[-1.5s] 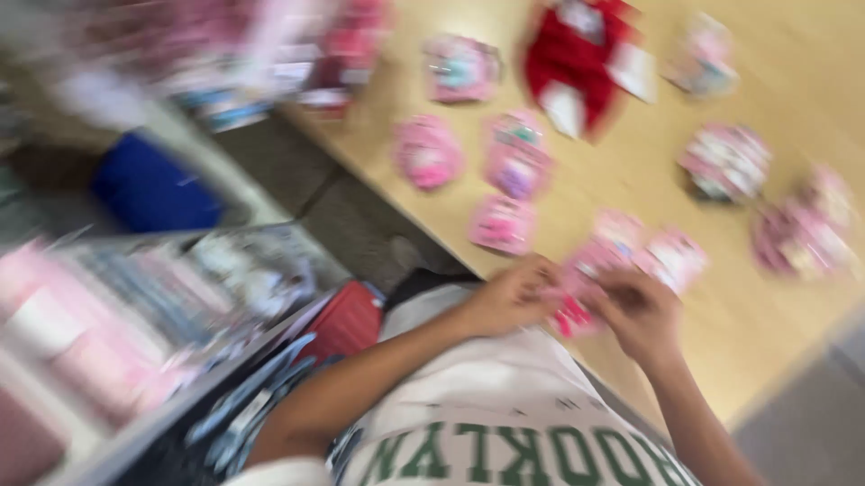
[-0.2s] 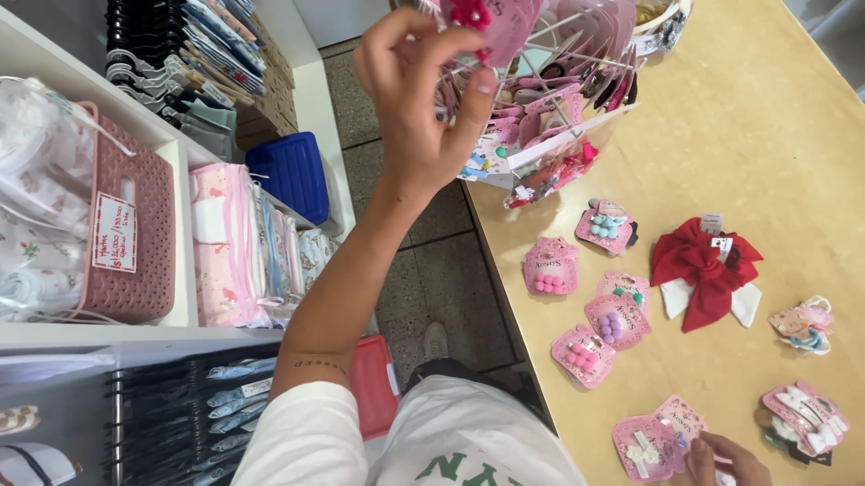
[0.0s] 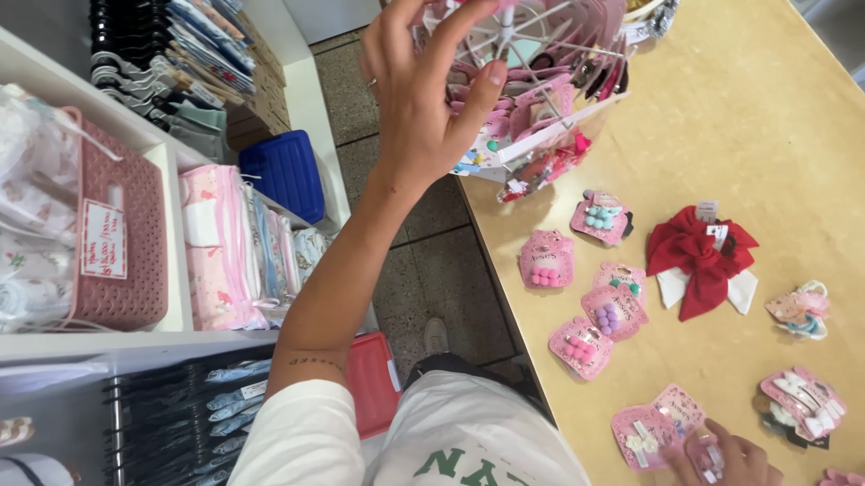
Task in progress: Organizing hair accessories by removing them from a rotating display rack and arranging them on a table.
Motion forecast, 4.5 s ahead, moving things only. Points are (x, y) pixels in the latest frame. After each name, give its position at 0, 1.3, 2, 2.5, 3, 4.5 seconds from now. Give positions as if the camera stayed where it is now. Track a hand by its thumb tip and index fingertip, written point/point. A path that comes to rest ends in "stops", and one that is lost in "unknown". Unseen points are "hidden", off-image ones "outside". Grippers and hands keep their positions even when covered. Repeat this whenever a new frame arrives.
pink card with cream bow clip: (641, 437) (634, 440) (446, 110) (429, 64) (412, 65) hidden
pink card with silver heart clips: hidden hidden (629, 422) (629, 422) (629, 422) (431, 47)
left hand: (500, 67)/(493, 5) (652, 431)/(667, 399) (429, 123)/(375, 56) (389, 37)/(384, 11) (391, 21)/(380, 13) (387, 43)/(383, 1)
right hand: (666, 448)/(703, 423) (643, 462)/(682, 434) (638, 426)/(647, 406) (638, 428)/(634, 414) (598, 458)/(649, 413) (609, 420)/(624, 392)

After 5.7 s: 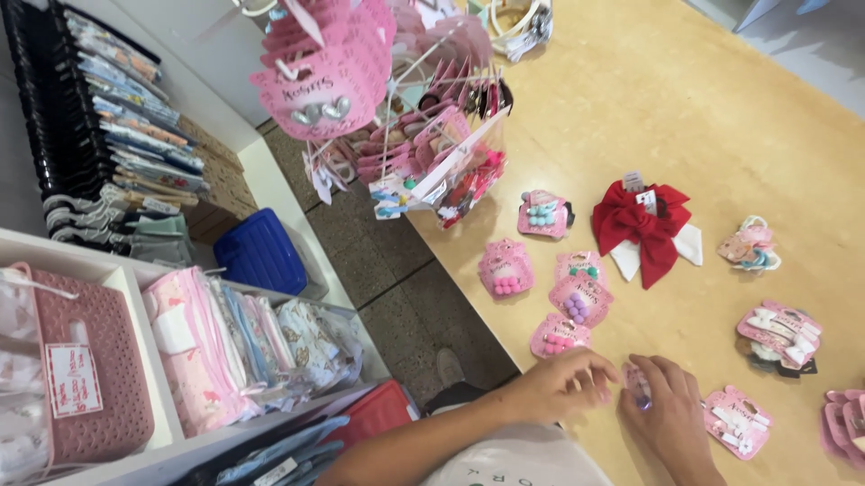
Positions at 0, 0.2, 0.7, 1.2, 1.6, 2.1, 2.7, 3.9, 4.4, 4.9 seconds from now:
pink card with blue heart clips: (638, 386) (643, 388) (638, 406) (640, 381) (654, 384) (628, 367) (543, 335) (215, 130) (228, 125) (228, 116)
pink card with white flower clips: (735, 421) (735, 421) (735, 421) (735, 421) (735, 421) (704, 402) (646, 306) (239, 116) (247, 121) (251, 108)
left hand: (606, 394)/(615, 380) (616, 404)/(627, 389) (635, 420)/(638, 379) (620, 412)/(627, 367) (634, 401)/(628, 379) (609, 374)/(613, 372) (524, 334)/(537, 327) (189, 124)/(210, 95) (200, 111)/(232, 75) (205, 107)/(239, 95)
right hand: (629, 395)/(632, 360) (631, 393)/(637, 362) (647, 408)/(663, 383) (637, 413)/(646, 394) (644, 415)/(667, 398) (677, 421)/(718, 379) (618, 337)/(661, 265) (269, 174)/(227, 39) (275, 176)/(229, 50) (276, 174)/(255, 38)

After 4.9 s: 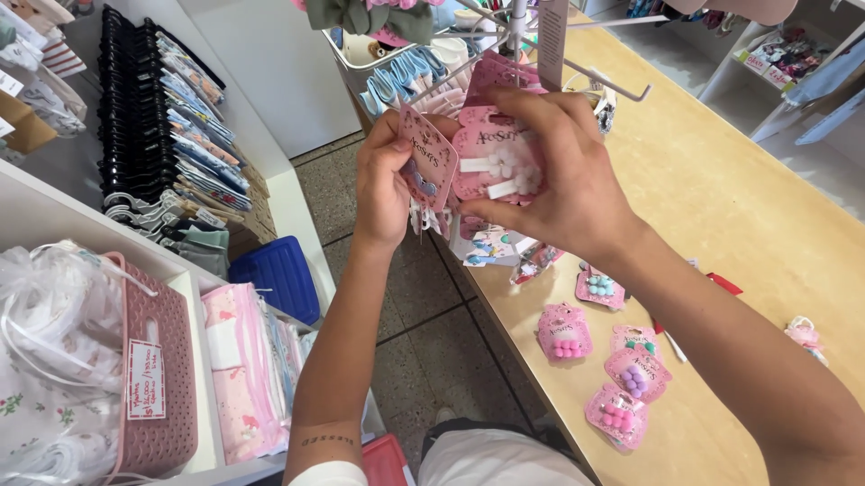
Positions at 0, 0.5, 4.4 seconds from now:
pink card with blue heart clips: (426, 158) (448, 173) (618, 107)
pink card with white flower clips: (496, 158) (524, 167) hidden
left hand: (404, 147)/(432, 142) (422, 158)/(452, 144) (449, 111)/(424, 68)
right hand: (462, 215)/(500, 103) (481, 224)/(524, 127) unknown

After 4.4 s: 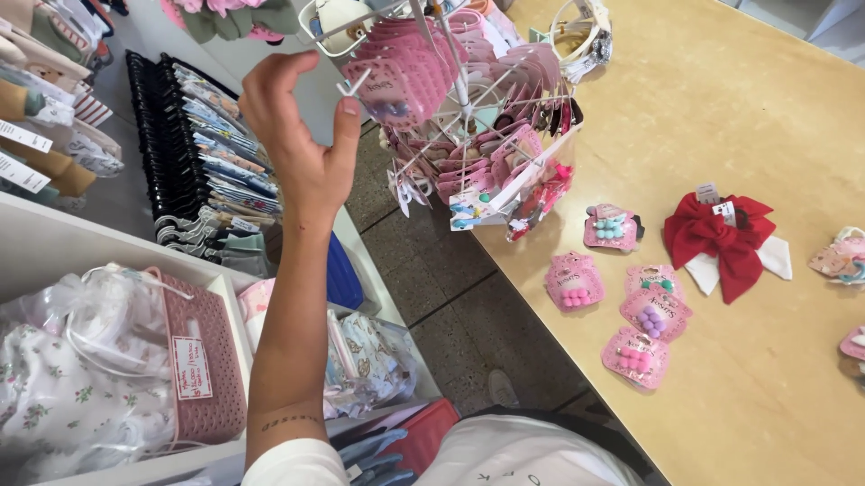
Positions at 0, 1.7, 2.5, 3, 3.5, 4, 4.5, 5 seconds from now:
white wire rotating display rack: (468, 119) (463, 124) (446, 150) stops
pink rose headband: hidden (286, 50) (410, 136) (356, 136) (320, 137) (301, 146) (294, 151) (258, 120)
cream flower headband: hidden hidden (456, 8) (456, 8) (396, 78) (350, 147) (351, 158) (317, 118)
left hand: (346, 97)/(318, 60) (393, 117)/(371, 70) (394, 99)/(403, 74) (340, 101)/(353, 90) (316, 112)/(333, 90) (302, 142)/(328, 86) (292, 145)/(297, 77) (272, 123)/(281, 84)

